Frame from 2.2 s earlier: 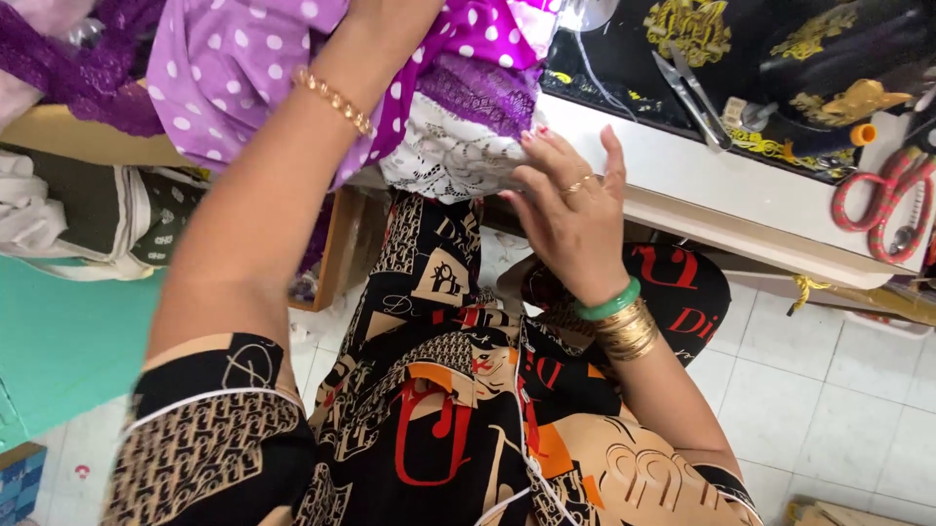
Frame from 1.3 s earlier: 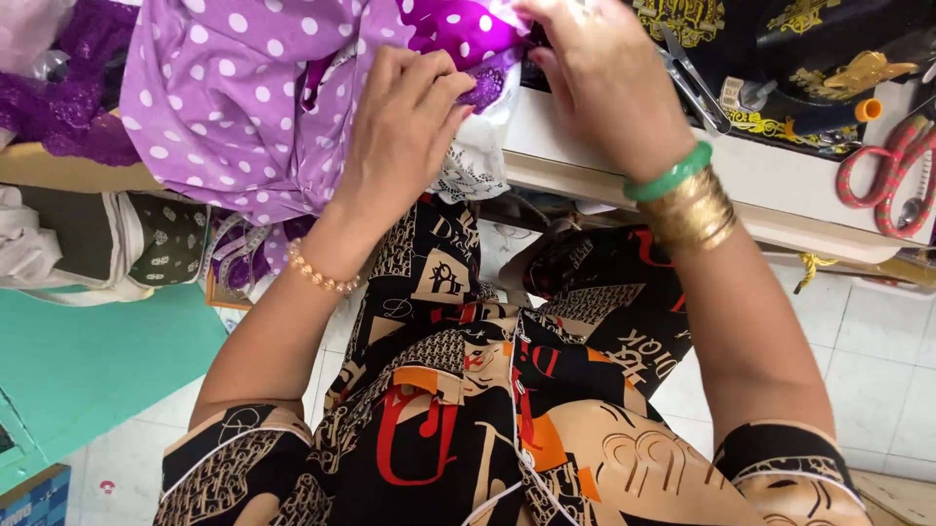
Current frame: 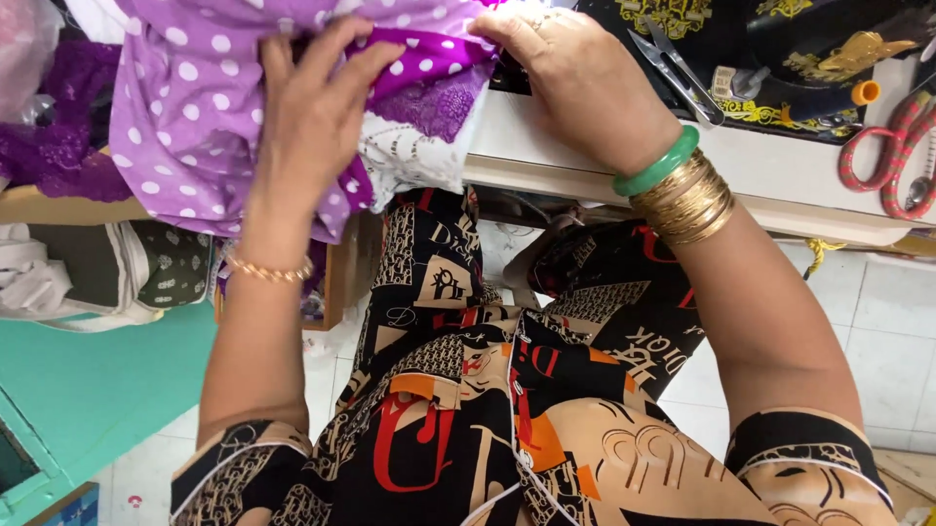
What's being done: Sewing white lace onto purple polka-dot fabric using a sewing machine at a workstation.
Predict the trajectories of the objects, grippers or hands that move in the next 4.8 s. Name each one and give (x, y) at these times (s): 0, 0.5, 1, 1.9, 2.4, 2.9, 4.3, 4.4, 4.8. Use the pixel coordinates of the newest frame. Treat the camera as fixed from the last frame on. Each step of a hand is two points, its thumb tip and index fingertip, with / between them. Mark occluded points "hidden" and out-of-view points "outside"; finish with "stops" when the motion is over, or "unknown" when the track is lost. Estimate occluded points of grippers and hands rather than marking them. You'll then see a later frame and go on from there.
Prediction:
purple polka-dot garment with lace trim: (278, 105) (291, 122) (293, 123) (289, 66) (278, 65) hidden (313, 104) (310, 101) (299, 118)
left hand: (361, 77)/(395, 47) (447, 143)/(467, 106) (451, 126)/(454, 118) outside unknown
right hand: (542, 58)/(480, 21) (557, 58)/(494, 67) (483, 127)/(492, 73) (345, 205)/(421, 119) (352, 227)/(369, 146) (426, 258)/(426, 235) unknown

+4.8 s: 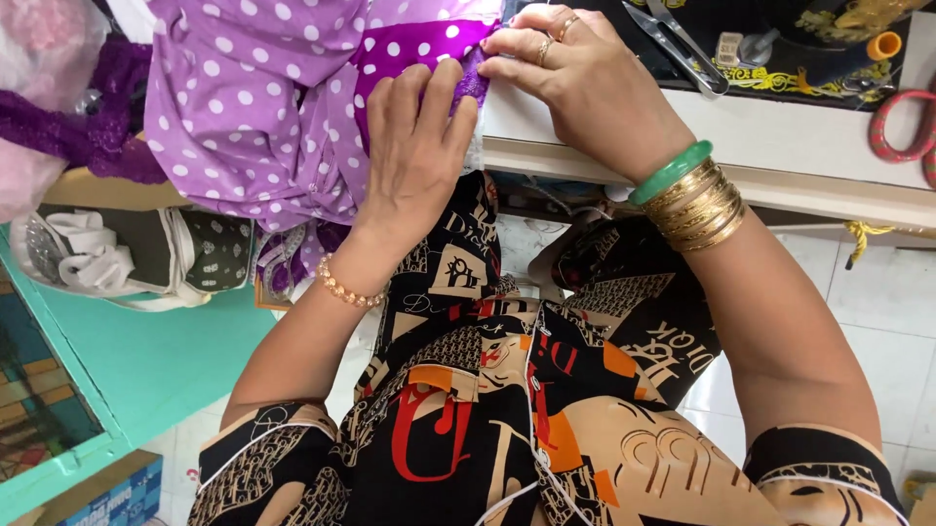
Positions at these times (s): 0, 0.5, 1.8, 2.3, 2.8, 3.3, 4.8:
purple polka-dot garment with lace trim: (300, 102) (298, 110) (310, 101) (313, 103) (317, 108) (322, 110) (340, 79)
left hand: (458, 112)/(460, 98) (460, 114)/(463, 114) (483, 138)/(467, 121) (483, 148)/(468, 132) (433, 71)/(435, 49) (389, 121)/(357, 92) (430, 99)/(465, 79)
right hand: (524, 72)/(484, 63) (543, 84)/(489, 81) (582, 83)/(490, 99) (558, 89)/(493, 102) (557, 96)/(490, 83) (546, 91)/(484, 100) (484, 205)/(511, 179)

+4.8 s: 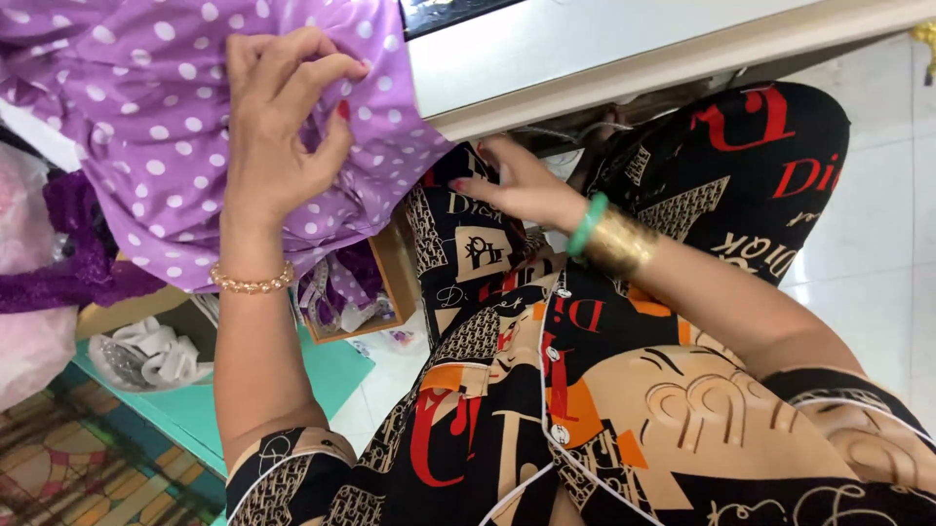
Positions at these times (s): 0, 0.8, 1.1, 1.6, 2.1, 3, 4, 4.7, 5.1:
purple polka-dot garment with lace trim: (234, 131) (247, 153) (256, 164) (259, 174) (259, 198) (246, 155) (229, 147) (217, 163) (218, 172)
left hand: (336, 106)/(358, 71) (334, 144)/(359, 120) (459, 214)/(435, 190) (427, 220)/(436, 209) (445, 226)/(429, 212) (408, 219)/(415, 211) (347, 238)/(324, 205) (334, 216)/(332, 196) (328, 229)/(337, 214)
right hand: (451, 183)/(476, 139) (453, 234)/(442, 217) (449, 232)/(433, 204) (461, 214)/(446, 181) (454, 223)/(444, 178) (453, 215)/(446, 169) (401, 189)/(387, 197) (331, 224)/(307, 203) (337, 207)/(324, 178)

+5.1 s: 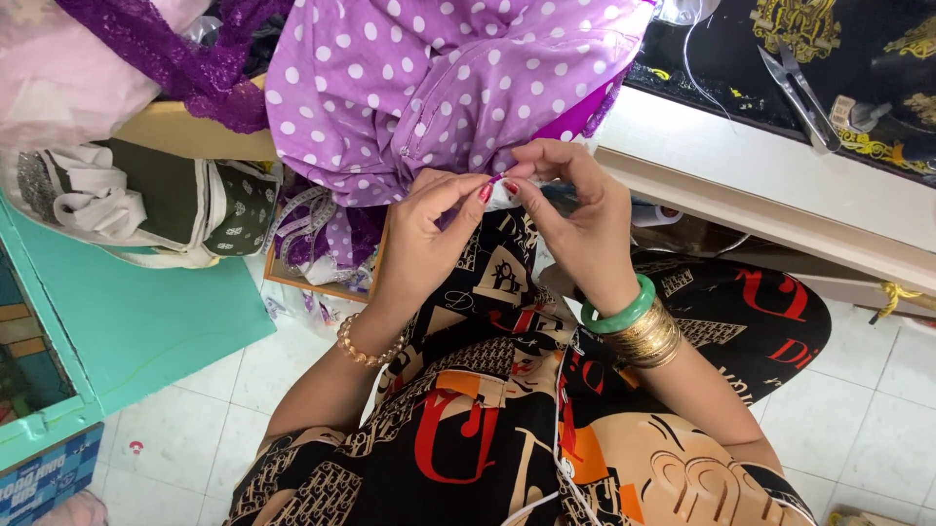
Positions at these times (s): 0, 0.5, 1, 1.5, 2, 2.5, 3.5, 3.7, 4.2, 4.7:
purple polka-dot garment with lace trim: (431, 88) (435, 91) (439, 91) (441, 78) (456, 86) (448, 102) (445, 106) (447, 106) (450, 97) (446, 85)
left hand: (483, 195)/(494, 186) (500, 204)/(497, 182) (486, 197)/(490, 187) (454, 180)/(465, 169) (511, 207)/(519, 199) (509, 208)/(523, 199) (511, 219)/(524, 215) (514, 220)/(527, 216) (529, 222)/(534, 217) (511, 53)/(517, 2)
right hand: (509, 181)/(521, 153) (503, 178)/(513, 157) (500, 190)/(500, 180) (613, 156)/(611, 164) (596, 126)/(587, 119) (604, 122)/(596, 114) (655, 133)/(602, 118) (647, 138)/(598, 121) (572, 160)/(589, 151) (580, 172)/(596, 150)

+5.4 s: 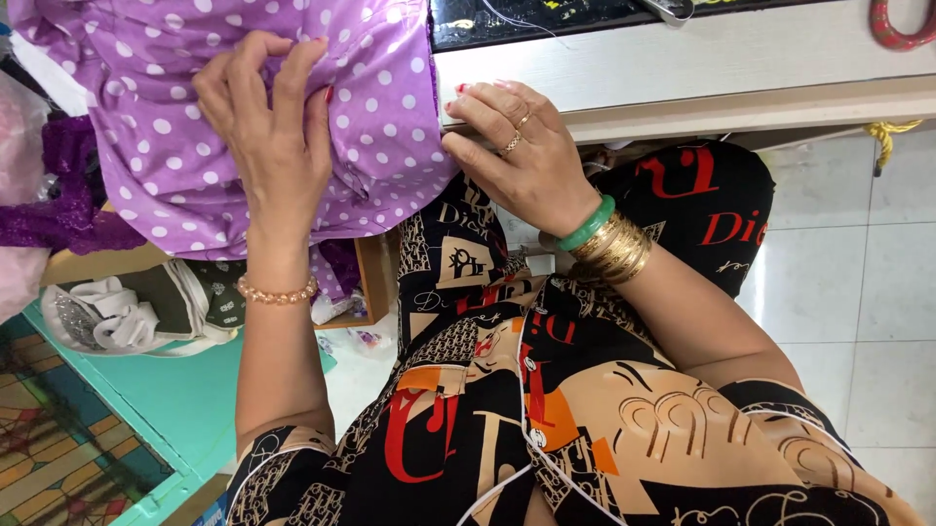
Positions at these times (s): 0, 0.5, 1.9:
purple polka-dot garment with lace trim: (263, 124) (264, 124) (289, 129)
left hand: (313, 73)/(315, 42) (333, 81)/(338, 66) (403, 4)/outside
right hand: (446, 149)/(443, 135) (439, 149)/(446, 145) (469, 147)/(462, 106)

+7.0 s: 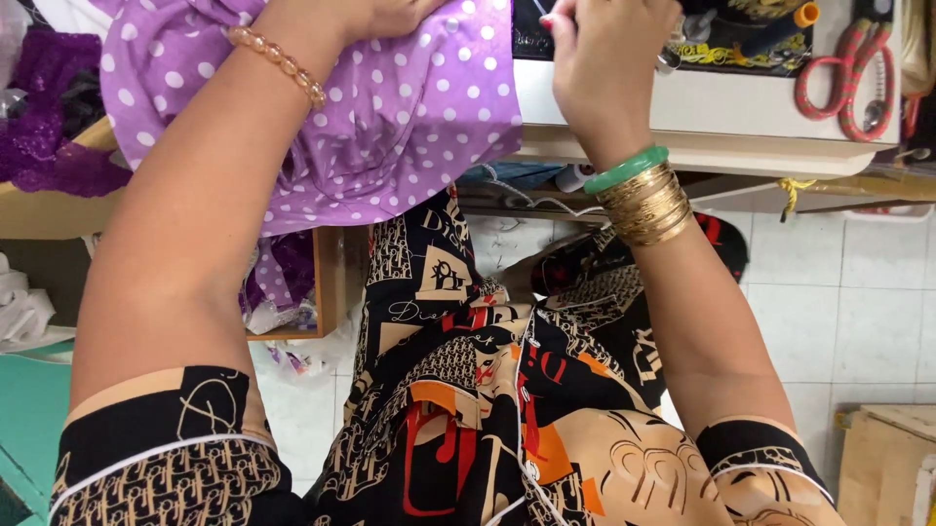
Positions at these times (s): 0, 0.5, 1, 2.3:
purple polka-dot garment with lace trim: hidden (322, 107) (313, 87) (310, 94)
red-handled scissors: (851, 73) (851, 73) (851, 73) (821, 63)
right hand: (553, 4)/(568, 34) (547, 15)/(556, 19) outside (869, 47)/(852, 41)

